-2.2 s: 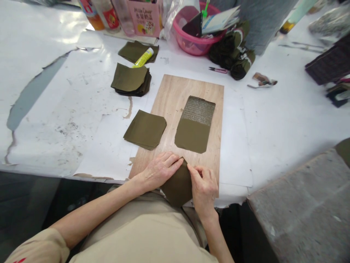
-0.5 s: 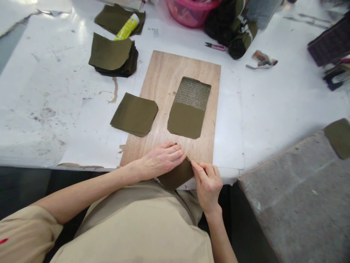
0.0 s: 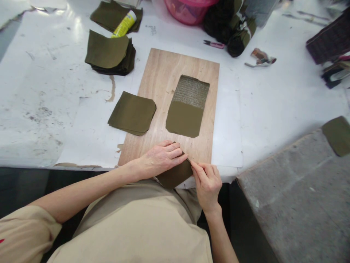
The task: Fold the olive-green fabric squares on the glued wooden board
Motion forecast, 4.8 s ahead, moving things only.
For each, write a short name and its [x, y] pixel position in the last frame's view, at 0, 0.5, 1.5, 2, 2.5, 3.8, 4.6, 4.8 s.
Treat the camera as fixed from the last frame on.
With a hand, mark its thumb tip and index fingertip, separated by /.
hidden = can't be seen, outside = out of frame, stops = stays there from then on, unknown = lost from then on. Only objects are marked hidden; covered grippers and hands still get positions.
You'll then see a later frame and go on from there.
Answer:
right hand: [196, 169]/[191, 162] [195, 169]/[191, 161] [189, 159]/[188, 155] [187, 160]/[188, 157] [189, 160]/[187, 154] [193, 165]/[190, 159] [197, 170]/[193, 163] [197, 170]/[193, 164]

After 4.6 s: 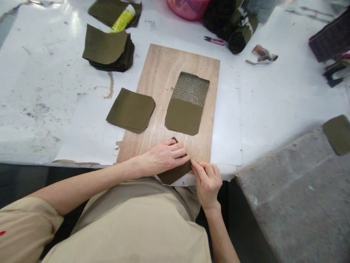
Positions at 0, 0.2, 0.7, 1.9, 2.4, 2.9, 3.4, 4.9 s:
olive-green fabric square: [174, 167] [174, 168] [174, 168] [171, 162] [170, 162] [170, 168] [157, 137] [133, 105]
left hand: [182, 159]/[187, 158] [182, 159]/[188, 159] [182, 161]/[190, 160] [169, 146]/[175, 141] [166, 145]/[168, 143] [170, 147]/[177, 143] [142, 124]/[144, 128] [135, 114]/[140, 112]
right hand: [196, 168]/[192, 161] [196, 168]/[192, 162] [199, 172]/[193, 164] [198, 174]/[195, 166] [184, 155]/[184, 151] [181, 151]/[182, 156] [184, 128]/[183, 131] [185, 124]/[182, 125]

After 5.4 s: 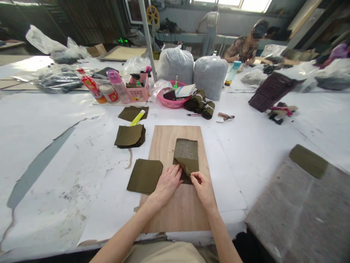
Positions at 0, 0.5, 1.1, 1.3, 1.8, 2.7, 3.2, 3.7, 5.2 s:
olive-green fabric square: [185, 169] [223, 182] [182, 213] [183, 213] [181, 217] stops
left hand: [180, 178]/[182, 170] [180, 176]/[181, 170] [176, 211]/[178, 201] [175, 218]/[178, 203] [180, 197]/[184, 191] [179, 197]/[183, 193] [179, 198]/[183, 192] [178, 197]/[182, 190] [180, 201]/[185, 194]
right hand: [192, 175]/[191, 176] [221, 190]/[220, 190] [188, 202]/[187, 201] [188, 195]/[190, 194] [187, 195]/[188, 196] [190, 198]/[186, 194] [190, 199]/[185, 193] [191, 199]/[186, 193] [194, 201]/[190, 198]

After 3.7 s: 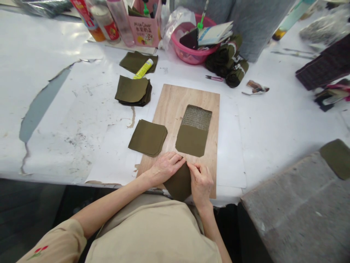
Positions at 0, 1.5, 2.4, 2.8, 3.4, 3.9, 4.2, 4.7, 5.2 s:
left hand: [180, 165]/[185, 160] [181, 169]/[187, 163] [184, 169]/[190, 166] [184, 171]/[192, 169] [187, 173]/[193, 172] [187, 174]/[194, 173] [187, 174]/[197, 174] [188, 175]/[197, 175] [188, 176]/[199, 177]
right hand: [192, 169]/[188, 163] [195, 172]/[192, 168] [198, 176]/[193, 170] [200, 178]/[195, 171] [201, 181]/[197, 175] [202, 182]/[198, 176] [203, 183]/[200, 178] [204, 185]/[200, 179] [206, 188]/[201, 180]

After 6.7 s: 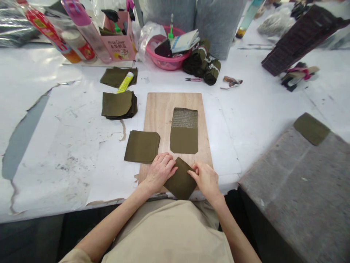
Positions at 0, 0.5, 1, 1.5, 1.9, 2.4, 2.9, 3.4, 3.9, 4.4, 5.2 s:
olive-green fabric square: [181, 179] [176, 178] [141, 146] stops
olive-green fabric square: [184, 140] [184, 140] [184, 140] [184, 140] [183, 137] [184, 137] [188, 139] [185, 139] [191, 134] [218, 141] [190, 172]
left hand: [175, 166]/[173, 164] [178, 164]/[175, 166] [127, 145]/[128, 138] [128, 144]/[131, 140] [127, 145]/[129, 141] [179, 146]/[182, 144] [183, 148]/[183, 140] [179, 144]/[181, 142] [178, 145]/[182, 141] [179, 146]/[182, 140] [177, 176]/[178, 172]
right hand: [189, 168]/[193, 171] [191, 163]/[192, 165] [189, 158]/[189, 158] [180, 153]/[180, 149] [184, 149]/[182, 149] [188, 146]/[186, 147] [189, 149]/[187, 149] [189, 148]/[190, 148] [198, 143]/[198, 143] [229, 139]/[225, 139] [176, 186]/[174, 189]

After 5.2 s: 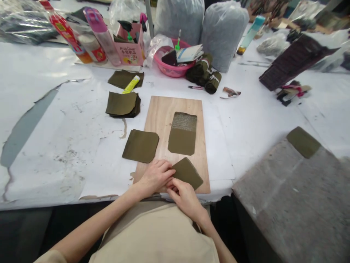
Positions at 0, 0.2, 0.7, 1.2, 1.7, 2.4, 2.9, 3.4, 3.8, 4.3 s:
olive-green fabric square: [185, 174] [181, 180] [180, 180] [180, 178] [180, 183] [176, 182] [175, 180] [174, 181] stops
left hand: [173, 177]/[174, 173] [169, 179]/[174, 174] [166, 179]/[167, 177] [175, 170]/[177, 168] [176, 168]/[177, 169] [177, 168]/[178, 167] [175, 168]/[177, 166] [175, 167]/[181, 162] stops
right hand: [171, 187]/[168, 189] [189, 172]/[187, 171] [190, 167]/[192, 168] [186, 168]/[190, 163] [188, 167]/[189, 167] [188, 168]/[188, 173] [188, 168]/[186, 169] [184, 167]/[184, 166] [186, 169]/[182, 165] [185, 169]/[181, 165]

